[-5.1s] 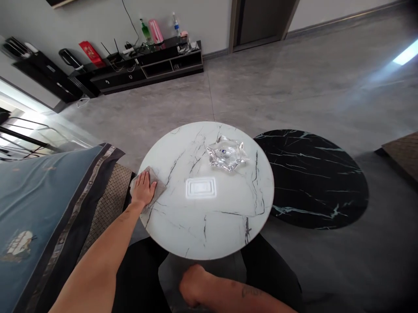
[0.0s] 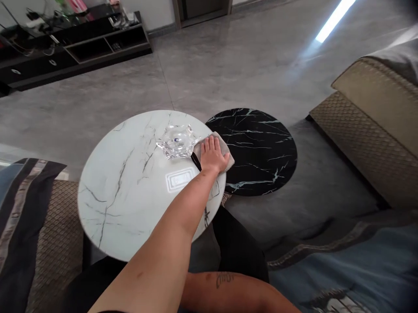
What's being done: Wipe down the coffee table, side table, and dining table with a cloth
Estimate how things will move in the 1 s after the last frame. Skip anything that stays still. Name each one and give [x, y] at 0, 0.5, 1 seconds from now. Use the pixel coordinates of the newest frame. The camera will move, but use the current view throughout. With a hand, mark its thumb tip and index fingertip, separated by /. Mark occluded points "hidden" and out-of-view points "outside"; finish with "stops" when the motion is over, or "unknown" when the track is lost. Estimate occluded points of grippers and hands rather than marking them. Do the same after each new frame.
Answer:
gray cleaning cloth: [214, 153] [214, 158] [176, 232]
left hand: [229, 153]/[215, 138] [229, 160]/[218, 142] [187, 248]/[191, 218]

